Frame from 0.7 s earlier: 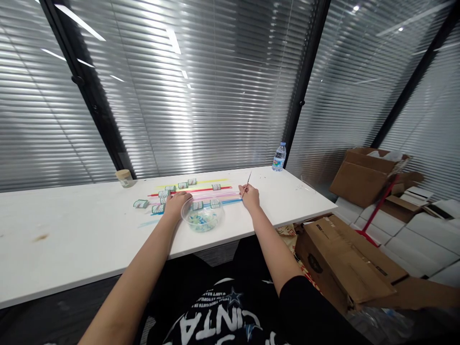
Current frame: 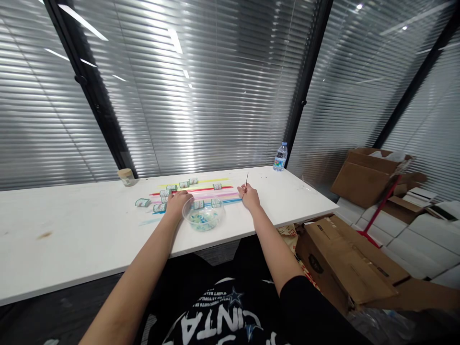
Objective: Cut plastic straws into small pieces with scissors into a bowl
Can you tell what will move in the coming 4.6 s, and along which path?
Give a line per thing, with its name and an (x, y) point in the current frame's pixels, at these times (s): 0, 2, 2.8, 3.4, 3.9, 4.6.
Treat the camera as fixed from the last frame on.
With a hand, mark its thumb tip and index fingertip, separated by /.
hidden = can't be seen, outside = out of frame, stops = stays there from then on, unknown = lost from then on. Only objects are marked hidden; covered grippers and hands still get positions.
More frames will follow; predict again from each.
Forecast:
clear bowl with cut straw pieces: (204, 215) (204, 215) (204, 215) (205, 218) (222, 210) (156, 208)
left hand: (193, 199)/(192, 202) (136, 191)/(152, 194) (148, 190)/(154, 196) (204, 235)/(192, 197) (224, 223)/(205, 195) (159, 217)/(119, 196)
right hand: (239, 188)/(240, 189) (240, 179)/(236, 181) (240, 179)/(236, 182) (250, 178)/(244, 182) stops

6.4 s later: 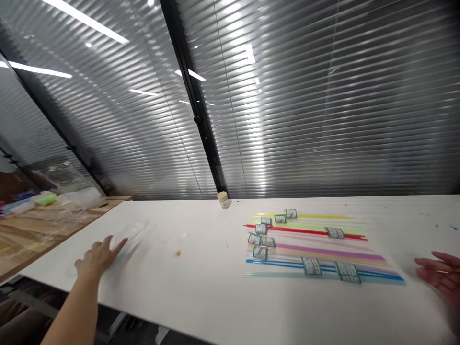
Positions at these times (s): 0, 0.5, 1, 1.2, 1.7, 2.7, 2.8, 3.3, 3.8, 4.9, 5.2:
small scissors: hidden hidden (450, 257) (434, 270) (427, 269) (430, 269) (429, 269) (425, 263) (417, 263) (426, 273) (423, 273)
clear bowl with cut straw pieces: (85, 267) (104, 257) (104, 257) (104, 257) hidden hidden hidden hidden hidden hidden hidden
empty clear plastic bowl: (129, 238) (137, 223) (325, 306) outside outside stops
left hand: (124, 239)/(112, 238) (139, 220)/(141, 221) (278, 287)/(283, 294) (341, 323)/(353, 330) (319, 280)/(322, 266) (304, 275)/(304, 266) (301, 273)/(302, 267) (285, 259)/(285, 264) (265, 257)/(264, 272) (266, 254)/(269, 269) (285, 259)/(288, 264)

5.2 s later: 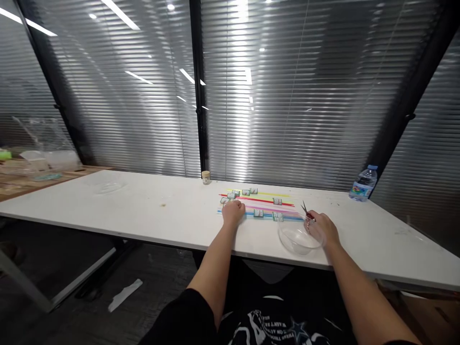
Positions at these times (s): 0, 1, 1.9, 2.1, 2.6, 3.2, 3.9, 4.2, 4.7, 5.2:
small scissors: (308, 214) (305, 212) (304, 210) (302, 210) (305, 208) (309, 211) (327, 209) stops
empty clear plastic bowl: (300, 236) (300, 236) (300, 236) (300, 236) (300, 236) (300, 236) (301, 236) (299, 234) (308, 231) (308, 231)
labelled bundle of clear straws: (277, 217) (277, 217) (277, 217) (277, 217) (277, 217) (277, 217) (277, 217) (283, 216) (293, 214) (292, 214)
left hand: (240, 206)/(241, 211) (246, 206)/(245, 211) (254, 209)/(247, 211) (255, 208)/(248, 211) (256, 210)/(250, 213) (268, 231)/(264, 214) (296, 255)/(293, 232) (291, 242)/(288, 233) (276, 217)/(274, 206) (284, 203)/(283, 207)
right hand: (308, 221)/(307, 219) (307, 219)/(305, 216) (305, 217)/(303, 216) (305, 217)/(304, 214) (307, 218)/(305, 216) (307, 219)/(305, 218) (315, 212)/(315, 210) unknown

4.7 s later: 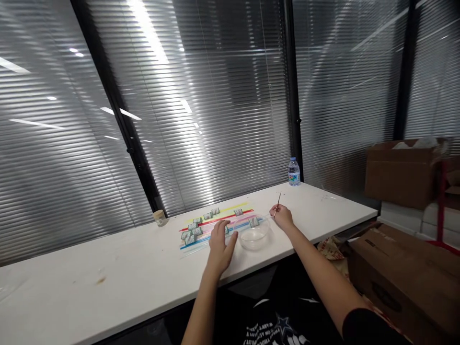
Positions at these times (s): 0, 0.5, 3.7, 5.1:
small scissors: (277, 205) (276, 204) (269, 220) (244, 230)
a few loose clear straws: hidden hidden (206, 238) (197, 250)
left hand: (236, 232)/(232, 222) (242, 214)/(244, 218) (227, 230)/(226, 229) (215, 231)/(217, 231)
right hand: (272, 212)/(272, 211) (272, 211)/(271, 209) (254, 219)/(258, 221) (236, 235)/(245, 243)

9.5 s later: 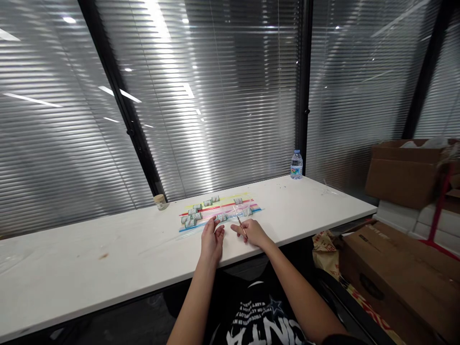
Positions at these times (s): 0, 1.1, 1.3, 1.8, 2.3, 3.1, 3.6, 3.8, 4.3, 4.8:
left hand: (214, 218)/(214, 216) (214, 218)/(215, 216) (214, 218)/(215, 216) (215, 218)/(216, 216) (206, 219)/(209, 217) stops

